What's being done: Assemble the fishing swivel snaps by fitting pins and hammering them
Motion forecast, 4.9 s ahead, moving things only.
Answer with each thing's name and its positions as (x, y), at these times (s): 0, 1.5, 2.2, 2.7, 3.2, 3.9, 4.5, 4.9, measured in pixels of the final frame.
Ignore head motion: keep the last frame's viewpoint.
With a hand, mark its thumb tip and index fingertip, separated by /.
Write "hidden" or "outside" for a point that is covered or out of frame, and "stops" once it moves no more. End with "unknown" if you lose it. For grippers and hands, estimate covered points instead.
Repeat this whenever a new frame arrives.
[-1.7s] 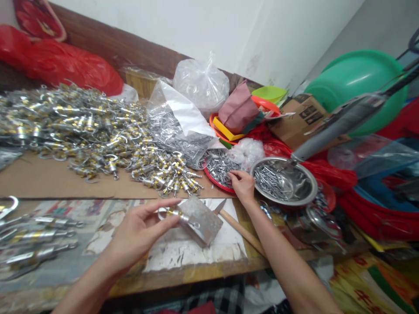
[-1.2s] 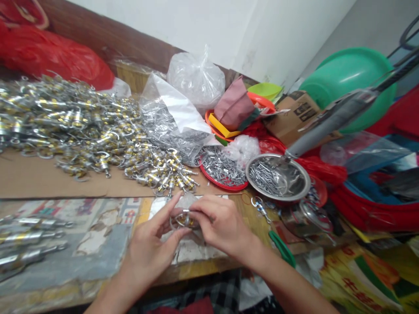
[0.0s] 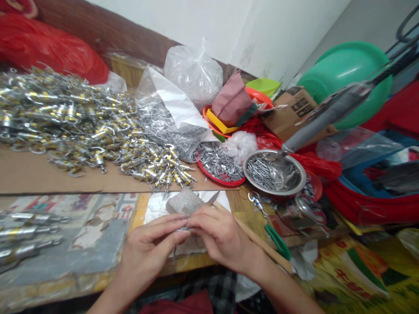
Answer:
hammer with wooden handle: (247, 231) (247, 231) (247, 231) (247, 231) (247, 231) (247, 231) (241, 224) (245, 246)
silver and gold swivel hook: (185, 229) (184, 235) (186, 236) (190, 236) (189, 231) stops
left hand: (185, 233)/(189, 224) (182, 228)/(185, 234) (185, 225)/(187, 225) (189, 228)/(179, 201) (189, 225)/(171, 197) stops
right hand: (197, 228)/(184, 232) (203, 243)/(184, 241) (200, 243)/(185, 237) (220, 191)/(212, 190) (223, 174)/(219, 166) (183, 217)/(178, 218) (230, 217)/(228, 210) (222, 235)/(205, 210)

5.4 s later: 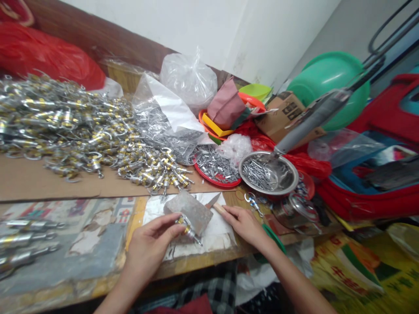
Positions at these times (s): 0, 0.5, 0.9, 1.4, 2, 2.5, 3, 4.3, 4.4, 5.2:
left hand: (184, 224)/(182, 216) (183, 230)/(186, 231) (185, 230)/(184, 219) (183, 234)/(191, 230) (183, 229)/(186, 234) (187, 227)/(177, 207) (186, 227)/(170, 211) stops
right hand: (225, 210)/(220, 206) (218, 174)/(212, 167) (196, 216)/(192, 214) (192, 235)/(189, 226) (202, 237)/(186, 235) (221, 178)/(216, 173) (215, 176)/(211, 175) (181, 223)/(175, 224) (178, 223)/(172, 223) (234, 232)/(225, 212)

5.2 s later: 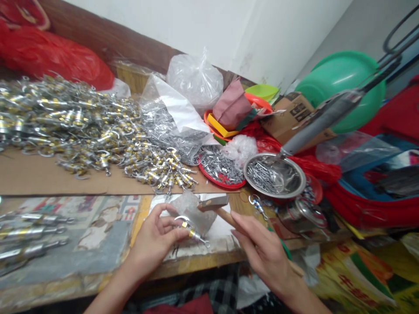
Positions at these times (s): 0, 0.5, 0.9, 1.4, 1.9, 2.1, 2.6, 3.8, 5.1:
hammer with wooden handle: (247, 233) (240, 245) (246, 230) (250, 234) (250, 234) (250, 234) (250, 234) (250, 234) (243, 229)
left hand: (191, 229)/(175, 211) (191, 229)/(174, 212) (189, 229)/(186, 219) (187, 229)/(192, 228) (189, 228)/(189, 208) (189, 229)/(189, 205) (188, 230)/(192, 233) (190, 229)/(176, 209) (189, 229)/(176, 212)
right hand: (239, 234)/(230, 214) (235, 242)/(217, 224) (238, 230)/(234, 213) (218, 171)/(219, 169) (199, 213)/(193, 215) (199, 223)/(192, 227) (199, 244)/(196, 229) (226, 172)/(222, 169) (231, 221)/(229, 208)

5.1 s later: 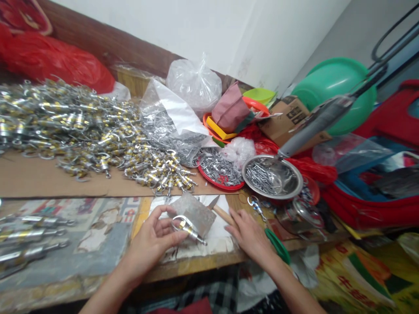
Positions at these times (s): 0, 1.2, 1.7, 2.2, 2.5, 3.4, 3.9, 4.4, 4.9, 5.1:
hammer with wooden handle: (242, 230) (240, 233) (250, 239) stops
silver and gold swivel hook: hidden hidden (98, 173) (134, 184) (172, 207) (183, 223) (186, 227) (189, 231) stops
right hand: (230, 223)/(228, 210) (234, 228)/(230, 217) (224, 184)/(223, 177) (214, 174)/(213, 173) (221, 168)/(218, 167) (190, 219)/(182, 224) (194, 226)/(184, 230) (201, 245)/(186, 243) (197, 239)/(187, 234) (192, 243)/(190, 233)

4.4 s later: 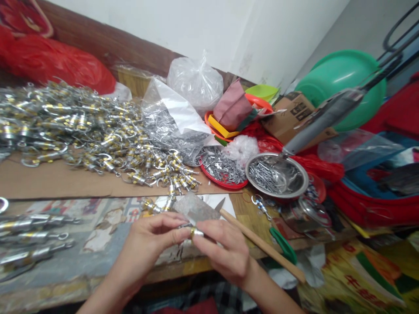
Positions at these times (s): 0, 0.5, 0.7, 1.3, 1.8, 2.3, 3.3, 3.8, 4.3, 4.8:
hammer with wooden handle: (257, 240) (257, 240) (257, 240) (257, 240) (257, 240) (257, 240) (251, 235) (252, 230) (246, 238) (250, 223)
left hand: (189, 230)/(188, 230) (192, 227)/(191, 226) (196, 234)/(185, 207) (193, 225)/(179, 200) (192, 227)/(175, 202) (195, 229)/(178, 207) (194, 229)/(174, 218) (195, 228)/(173, 218) (195, 228)/(173, 216) (196, 233)/(194, 222)
right hand: (206, 246)/(191, 243) (201, 239)/(191, 234) (197, 243)/(194, 233) (228, 178)/(221, 174) (205, 209)/(203, 207) (205, 222)/(194, 221) (222, 222)/(214, 217) (238, 224)/(232, 209) (228, 238)/(210, 217) (229, 194)/(224, 192)

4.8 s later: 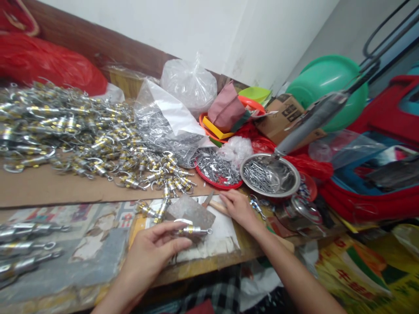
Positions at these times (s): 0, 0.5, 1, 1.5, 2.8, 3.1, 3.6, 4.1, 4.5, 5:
hammer with wooden handle: (244, 223) (243, 221) (243, 221) (243, 221) (243, 221) (243, 221) (243, 221) (243, 221) (243, 221) (239, 216)
silver and gold swivel hook: (192, 230) (193, 235) (187, 229) (194, 239) (193, 239) stops
left hand: (191, 236)/(189, 225) (189, 231)/(194, 230) (191, 236)/(191, 216) (190, 243)/(194, 237) (189, 235)/(179, 211) (188, 232)/(175, 209) (183, 229)/(179, 214) (184, 229)/(179, 209) stops
right hand: (224, 195)/(219, 193) (220, 178)/(220, 175) (196, 222)/(190, 224) (199, 245)/(194, 236) (224, 176)/(220, 169) (223, 179)/(219, 168) (210, 200)/(206, 198) (195, 224)/(190, 227) (212, 209)/(207, 205) (235, 220)/(232, 209)

